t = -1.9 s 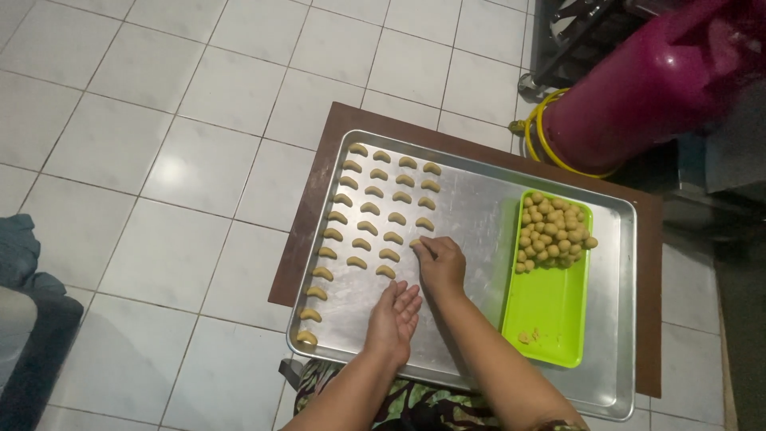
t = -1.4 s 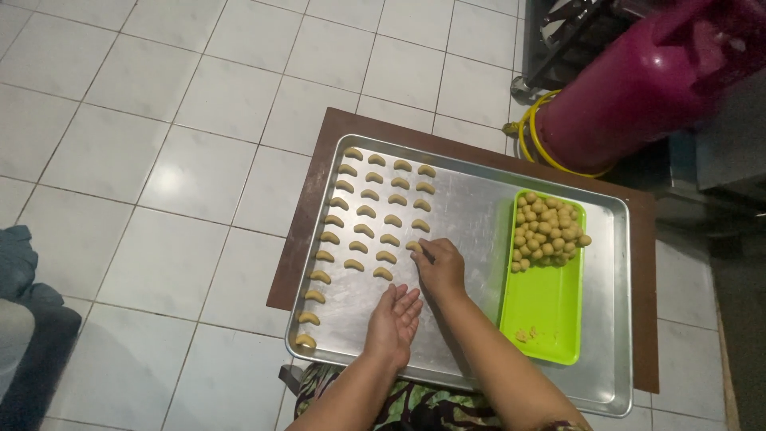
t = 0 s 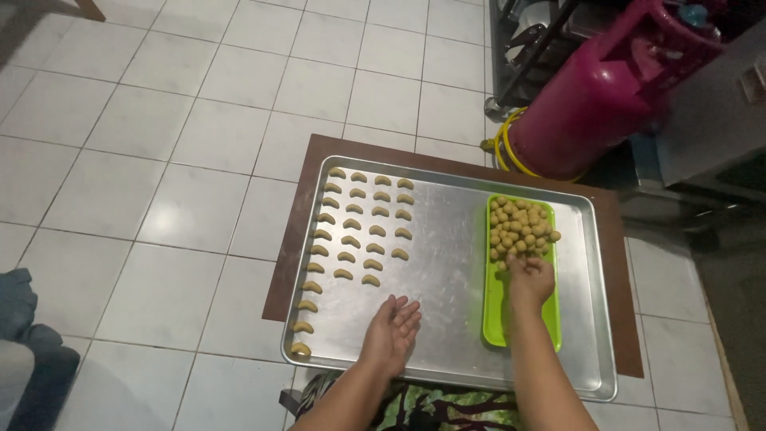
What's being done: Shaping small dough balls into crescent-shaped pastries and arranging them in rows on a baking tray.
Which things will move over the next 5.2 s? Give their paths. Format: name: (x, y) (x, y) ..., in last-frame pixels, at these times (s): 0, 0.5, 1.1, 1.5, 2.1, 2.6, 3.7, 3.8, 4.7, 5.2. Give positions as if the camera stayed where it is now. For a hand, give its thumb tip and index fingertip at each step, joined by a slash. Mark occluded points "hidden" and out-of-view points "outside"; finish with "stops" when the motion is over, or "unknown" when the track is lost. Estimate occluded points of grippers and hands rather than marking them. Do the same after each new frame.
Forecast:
small tan dough piece: (512, 257) hidden hidden hidden hidden hidden hidden hidden hidden (414, 361)
left hand: (390, 301)/(407, 300) (393, 292)/(424, 296) (379, 311)/(442, 326) (379, 307)/(402, 287) (376, 307)/(442, 311) (390, 346)/(410, 305) (380, 313)/(422, 300) (377, 310)/(456, 328) (371, 313)/(446, 310) (364, 304)/(424, 313)
right hand: (514, 257)/(527, 260) (405, 328)/(411, 317) (409, 329)/(428, 280) (383, 352)/(415, 292) (400, 331)/(439, 270) (392, 350)/(431, 290) (371, 413)/(399, 322) (403, 358)/(436, 295) (381, 386)/(414, 312) (430, 363)/(447, 287)

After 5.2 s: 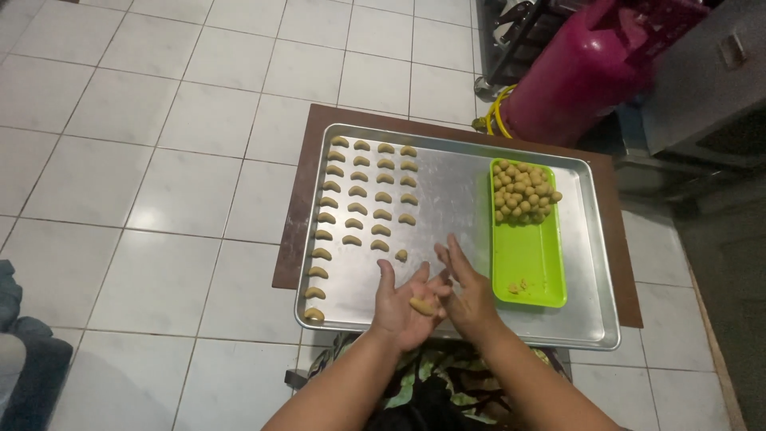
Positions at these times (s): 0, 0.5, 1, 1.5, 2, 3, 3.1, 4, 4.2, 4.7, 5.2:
small tan dough piece: (423, 306) (424, 297) (412, 261) (403, 232) stops
left hand: (372, 258)/(429, 264) (384, 262)/(417, 258) (404, 265)/(403, 260) (377, 259)/(388, 262) (378, 258)/(391, 259) (367, 254)/(380, 251) (369, 252)/(381, 250) (381, 263)/(447, 270) (375, 265)/(422, 259) (388, 266)/(454, 268) (381, 267)/(426, 262)
right hand: (441, 299)/(451, 235) (428, 308)/(421, 291) (420, 296)/(415, 284) (400, 232)/(402, 223) (400, 233)/(407, 218) (401, 231)/(406, 225) (395, 253)/(393, 239) (416, 283)/(431, 234) (384, 348)/(396, 272) (408, 289)/(441, 240) (386, 358)/(410, 278)

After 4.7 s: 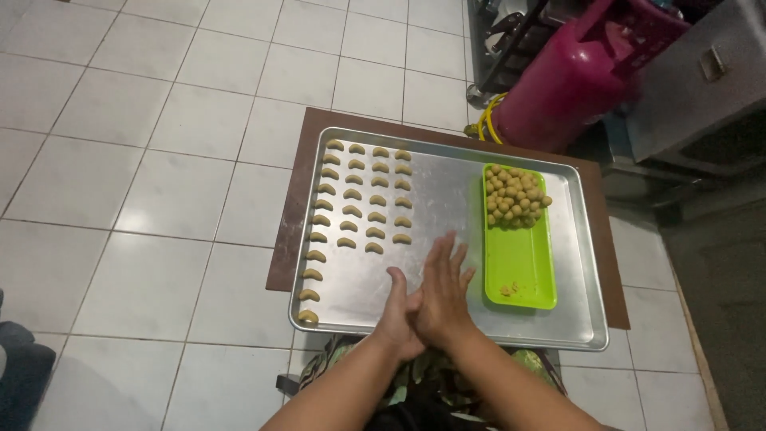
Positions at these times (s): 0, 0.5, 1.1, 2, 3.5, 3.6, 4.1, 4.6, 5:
small tan dough piece: hidden hidden hidden hidden hidden (406, 296) (393, 246) stops
left hand: (387, 269)/(452, 270) (380, 271)/(425, 264) (381, 271)/(439, 262) (378, 270)/(434, 261) (406, 267)/(420, 269) (384, 264)/(400, 265) (360, 254)/(363, 256) (363, 261)/(372, 258) (367, 262)/(378, 260)
right hand: (407, 292)/(439, 243) (387, 361)/(409, 281) (392, 300)/(428, 246) (421, 278)/(448, 238) (417, 308)/(410, 297) (411, 299)/(409, 292) (395, 248)/(399, 241) (399, 254)/(400, 245) (402, 241)/(407, 231)

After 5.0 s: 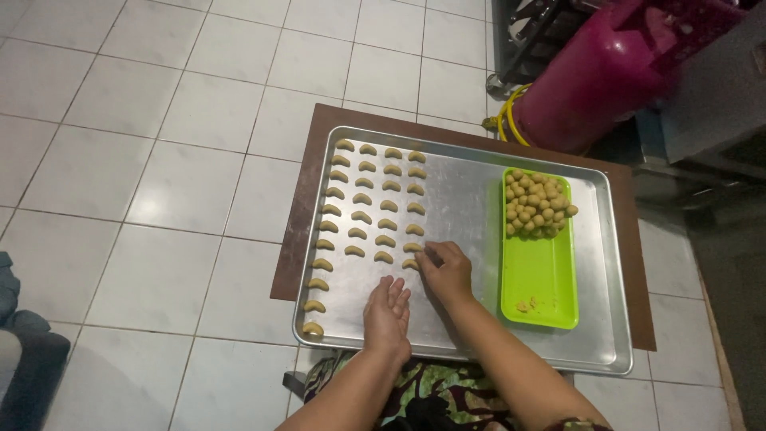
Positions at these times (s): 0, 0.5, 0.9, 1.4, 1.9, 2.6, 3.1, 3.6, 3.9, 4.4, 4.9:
left hand: (383, 282)/(393, 278) (384, 283)/(395, 277) (382, 282)/(393, 275) (384, 282)/(394, 276) (383, 282)/(394, 276) (382, 284)/(395, 278) (412, 284)/(431, 284) (419, 286)/(437, 288) stops
right hand: (420, 257)/(426, 246) (414, 251)/(417, 242) (413, 269)/(424, 258) (412, 267)/(418, 260) (424, 239)/(428, 227) (415, 233)/(418, 222) (444, 258)/(442, 248) (540, 212)/(576, 196) (536, 217)/(546, 200) (532, 238)/(539, 228) (504, 269)/(506, 274)

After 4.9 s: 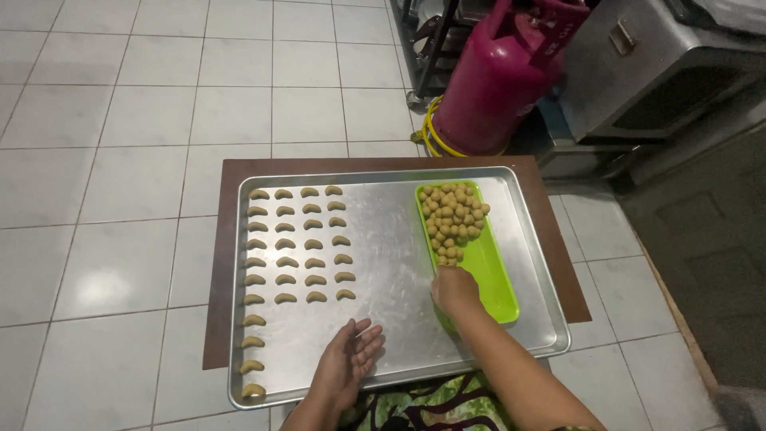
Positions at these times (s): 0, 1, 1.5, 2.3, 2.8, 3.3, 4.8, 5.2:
lime green plastic tray: (467, 253) (470, 261) (464, 282) (449, 268) (450, 245) (464, 248) stops
left hand: (349, 324)/(371, 323) (359, 324)/(376, 320) (374, 316)/(374, 311) (378, 290)/(375, 284) (431, 314)/(423, 305) (420, 308)/(410, 301) (319, 367)/(342, 327) (301, 352)/(370, 332)
right hand: (438, 282)/(442, 285) (422, 259)/(419, 255) (419, 307)/(421, 316) (457, 321)/(457, 312) (489, 277)/(484, 267) (444, 278)/(442, 267) (337, 398)/(359, 322) outside/(325, 372)

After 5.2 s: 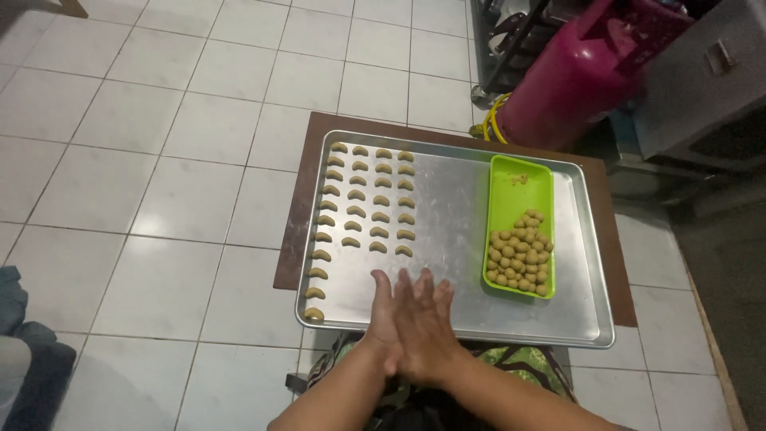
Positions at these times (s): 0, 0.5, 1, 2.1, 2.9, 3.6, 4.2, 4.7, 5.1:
small tan dough piece: hidden hidden hidden hidden hidden hidden (402, 294) (373, 268) (346, 250)
left hand: (370, 273)/(429, 272) (378, 271)/(449, 272) (385, 280)/(411, 256) (367, 273)/(406, 258) (363, 268)/(427, 240) (360, 267)/(431, 256) (366, 258)/(383, 241) (330, 241)/(342, 225) (263, 226)/(280, 219)
right hand: (379, 363)/(399, 286) (420, 279)/(447, 239) (393, 311)/(427, 254) (378, 348)/(393, 273) (398, 301)/(420, 248) (407, 288)/(418, 232) (406, 304)/(399, 293) (378, 270)/(376, 264) (348, 251)/(351, 247)

